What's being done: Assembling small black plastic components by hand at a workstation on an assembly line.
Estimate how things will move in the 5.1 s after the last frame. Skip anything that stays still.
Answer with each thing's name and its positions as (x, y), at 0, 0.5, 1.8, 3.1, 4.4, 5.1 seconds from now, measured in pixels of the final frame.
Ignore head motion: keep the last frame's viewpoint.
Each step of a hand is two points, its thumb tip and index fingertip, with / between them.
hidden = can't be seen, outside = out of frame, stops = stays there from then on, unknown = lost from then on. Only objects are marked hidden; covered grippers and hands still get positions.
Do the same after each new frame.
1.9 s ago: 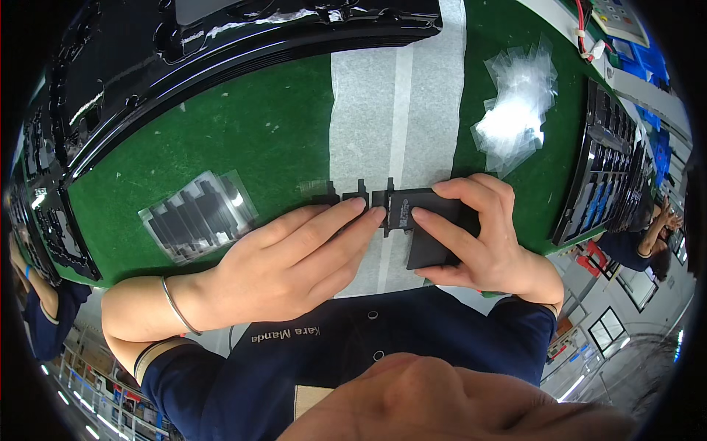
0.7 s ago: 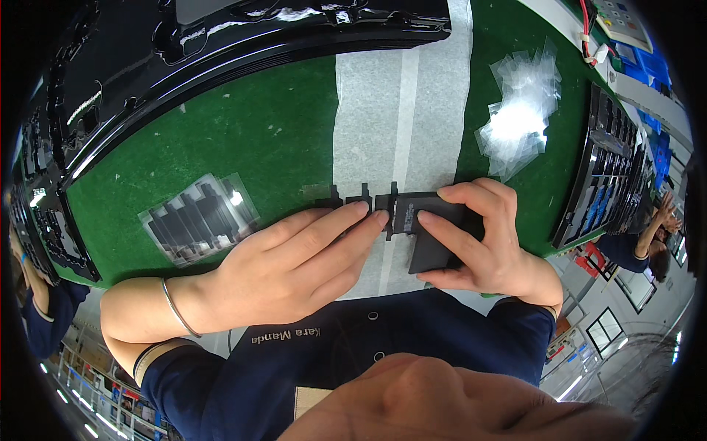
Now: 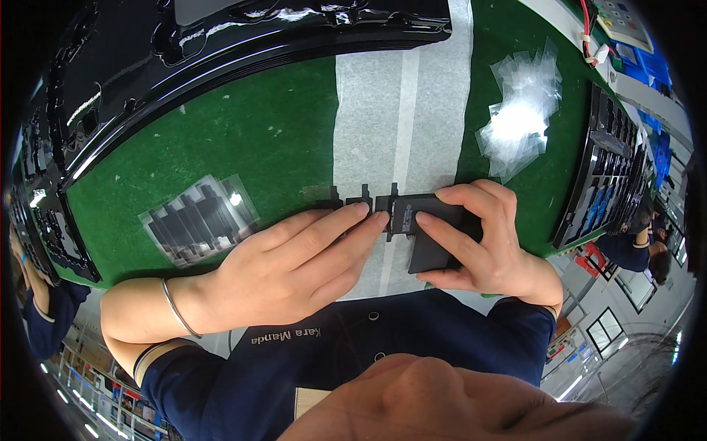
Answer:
black L-shaped battery: (435, 231) (435, 230) (376, 320) (375, 314) (376, 330) (383, 328)
black adhesive tab on clear backing strip: (329, 204) (330, 204) (429, 234) (416, 226) stops
black adhesive tab: (359, 203) (359, 203) (423, 276) (422, 255) stops
black adhesive tab: (386, 210) (386, 210) (412, 265) (406, 297) (398, 296) (416, 296)

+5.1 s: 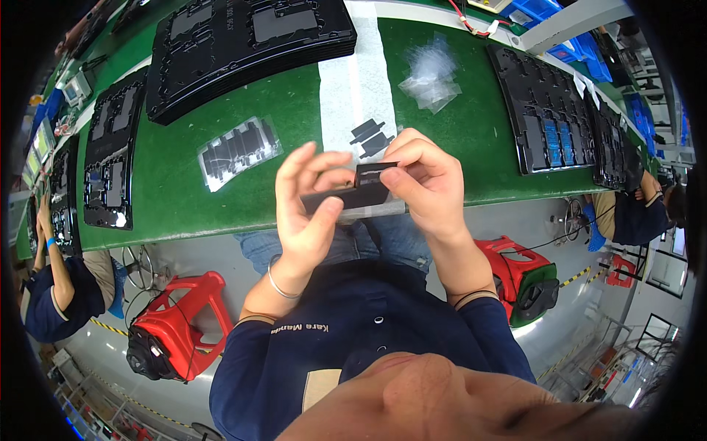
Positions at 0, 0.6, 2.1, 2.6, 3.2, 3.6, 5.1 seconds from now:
black L-shaped battery: (353, 194) (349, 200) (350, 195) (235, 169) (284, 22) stops
black adhesive tab on clear backing strip: (367, 131) (367, 131) (367, 131) (368, 130) (354, 218) (338, 125) (350, 127)
black adhesive tab: (374, 144) (374, 144) (374, 144) (378, 143) (363, 126) (354, 117) (366, 125)
left hand: (339, 206)/(319, 145) (325, 201)/(343, 187) (325, 197)/(341, 185) (247, 166)/(254, 148) (254, 96)/(259, 67) (337, 121)/(346, 109) outside
right hand: (378, 177)/(383, 167) (368, 206)/(359, 167) (385, 170)/(385, 171) (390, 180)/(382, 138) (375, 217)/(368, 208) (382, 134)/(384, 116) (398, 44)/(389, 13)

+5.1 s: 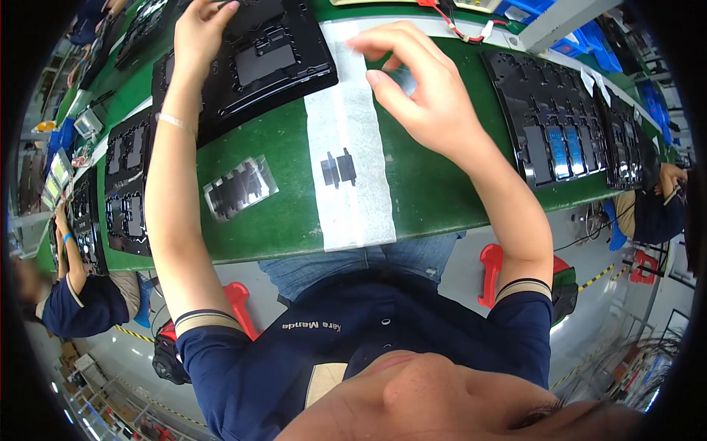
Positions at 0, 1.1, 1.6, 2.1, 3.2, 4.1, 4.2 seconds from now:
black L-shaped battery: hidden (364, 186) (347, 161) (385, 145) (397, 192) stops
left hand: (232, 6)/outside (344, 183)/(340, 202) (328, 165)/(347, 170) (338, 216)/(345, 180) (325, 220)/(331, 206) stops
right hand: (372, 77)/(357, 47) (351, 154)/(357, 151) (361, 162)/(337, 111) (417, 160)/(400, 140) (403, 230)/(381, 182) unknown

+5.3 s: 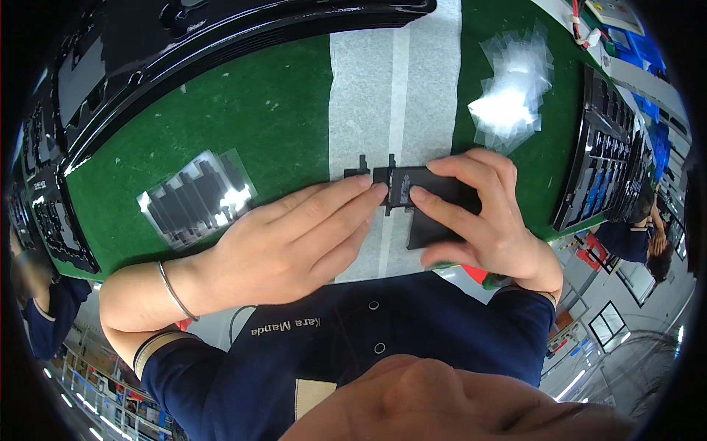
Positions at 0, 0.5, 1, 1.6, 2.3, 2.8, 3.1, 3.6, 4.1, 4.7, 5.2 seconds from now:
black L-shaped battery: (433, 205) (469, 287) (372, 358) (392, 375) (418, 374) (430, 346) (398, 354) (408, 394) (410, 401) (393, 390) (385, 384)
black adhesive tab on clear backing strip: (356, 174) (463, 138) (404, 226) (433, 209) stops
black adhesive tab: (383, 183) (463, 167) (395, 247) (421, 272) (423, 276) (436, 243) (392, 238) (403, 284) (410, 288) hidden hidden
left hand: (337, 232)/(348, 219) (342, 277)/(328, 249) (356, 273)/(320, 229) (375, 291)/(339, 262) (398, 275)/(401, 294) (420, 295)/(402, 253) (369, 269)/(367, 205) (371, 291)/(371, 255) (370, 293)/(340, 248) (356, 296)/(370, 270) (348, 288)/(365, 266)
right hand: (433, 253)/(420, 195) (470, 216)/(484, 198) (428, 242)/(430, 244) (395, 280)/(401, 264) (392, 263)/(412, 267) (404, 244)/(422, 234) (397, 271)/(440, 245) (422, 289)/(438, 293) (451, 297)/(453, 268) (406, 294)/(416, 281) (396, 306)/(399, 276)

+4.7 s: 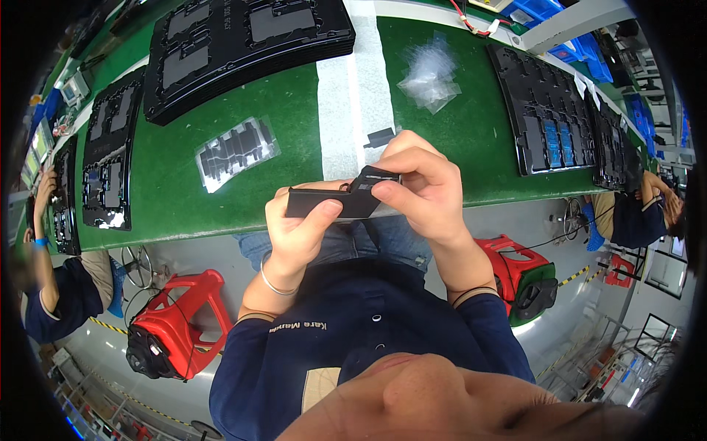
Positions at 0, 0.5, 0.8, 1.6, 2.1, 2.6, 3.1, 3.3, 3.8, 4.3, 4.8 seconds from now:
black L-shaped battery: (345, 200) (339, 199) (338, 193) (340, 187) (344, 189) (323, 169) outside outside outside stops
black adhesive tab on clear backing strip: (381, 138) (381, 138) (381, 138) (381, 138) (381, 138) (381, 138) (367, 157) (359, 186) (351, 103) (358, 127) (352, 120)
left hand: (334, 202)/(343, 183) (328, 198)/(341, 184) (324, 193)/(335, 176) (319, 185)/(332, 170) (329, 188)/(338, 176) (312, 183)/(312, 172) outside outside (341, 99)/(348, 98) (351, 131)/(358, 127) (334, 131)/(337, 114)
right hand: (371, 192)/(372, 170) (367, 210)/(358, 167) (383, 174)/(387, 161) (377, 161)/(375, 173) (366, 164)/(384, 170) (454, 147)/(392, 154) (379, 212)/(377, 170) (383, 222)/(373, 197) (375, 106)/(370, 104) (353, 132)/(370, 124) (429, 66)/(435, 51)

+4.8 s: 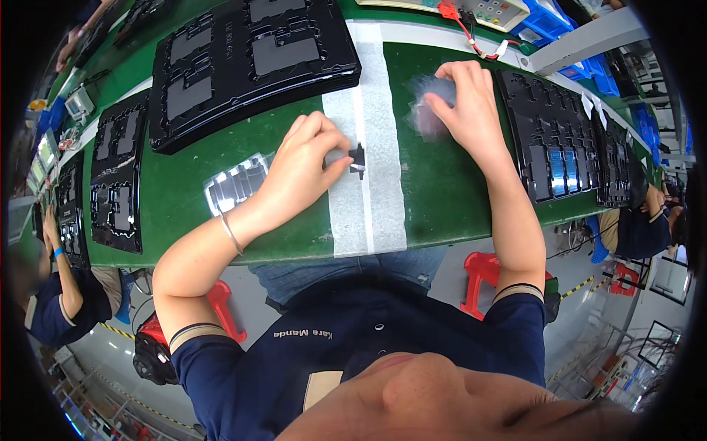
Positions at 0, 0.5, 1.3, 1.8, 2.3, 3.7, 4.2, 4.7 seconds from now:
black L-shaped battery: (190, 41) (186, 41) (227, 61) (339, 170) (353, 174) (354, 164) (407, 176) (412, 189)
left hand: (340, 164)/(342, 148) (169, 23)/(172, 20) (203, 42)/(194, 34) (324, 155)/(312, 122) (342, 173)/(339, 203) (350, 178)/(352, 195) (329, 213)/(344, 178) (328, 214)/(342, 188)
right hand: (435, 95)/(440, 80) (420, 378)/(427, 379) (374, 123)/(370, 60) (362, 172)/(359, 160) (368, 138)/(363, 150) (366, 163)/(355, 123) (417, 220)/(408, 190) (421, 229)/(399, 179)

